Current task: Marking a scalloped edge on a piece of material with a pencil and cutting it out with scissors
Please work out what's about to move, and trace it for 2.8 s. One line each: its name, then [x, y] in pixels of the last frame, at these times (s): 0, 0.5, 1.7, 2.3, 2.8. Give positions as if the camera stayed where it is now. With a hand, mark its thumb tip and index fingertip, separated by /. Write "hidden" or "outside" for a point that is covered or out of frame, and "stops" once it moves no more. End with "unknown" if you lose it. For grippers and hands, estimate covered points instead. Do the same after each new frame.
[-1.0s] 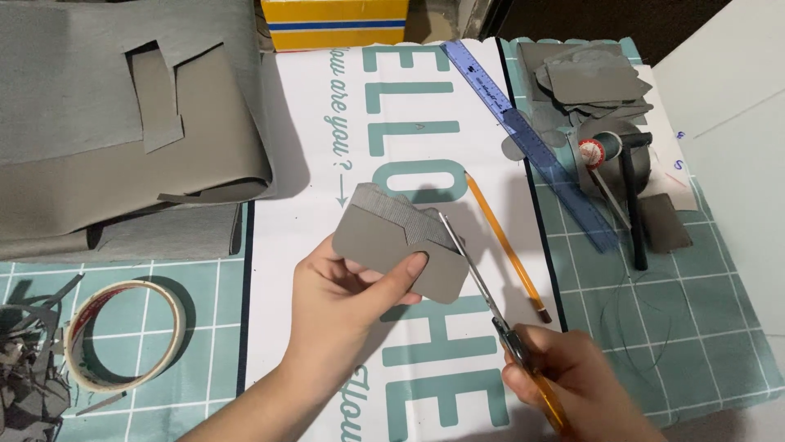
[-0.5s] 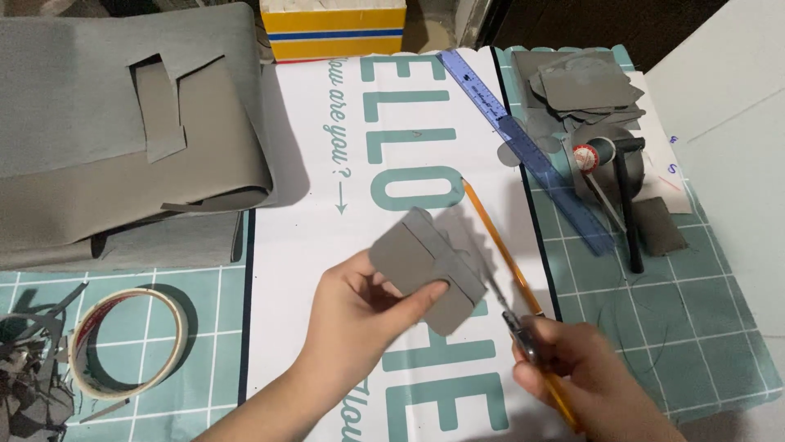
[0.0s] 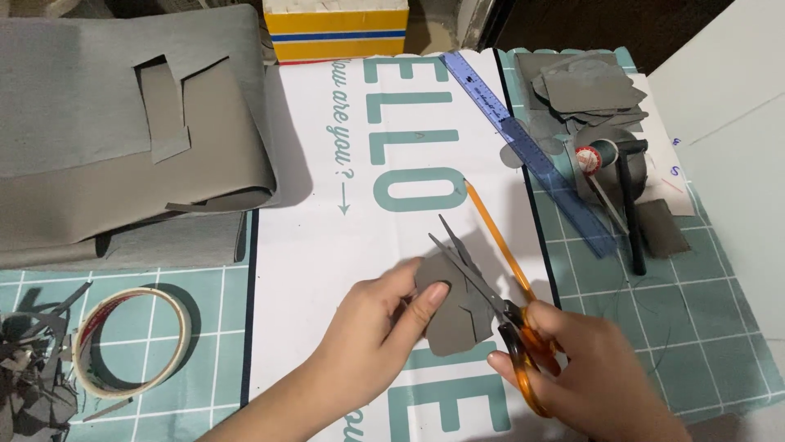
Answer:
grey scalloped piece of material: [454, 307] [457, 312] [443, 311] [444, 294] [428, 282]
orange-handled scissors: [505, 314] [503, 316] [510, 333] [578, 310] [563, 258]
left hand: [438, 288]/[423, 316] [444, 290]/[424, 313] [435, 287]/[425, 300] [433, 282]/[423, 285] [429, 292]/[417, 284]
right hand: [497, 363]/[547, 360] [495, 369]/[540, 365] [517, 372]/[536, 387] [556, 326]/[558, 334] [564, 297]/[597, 283]

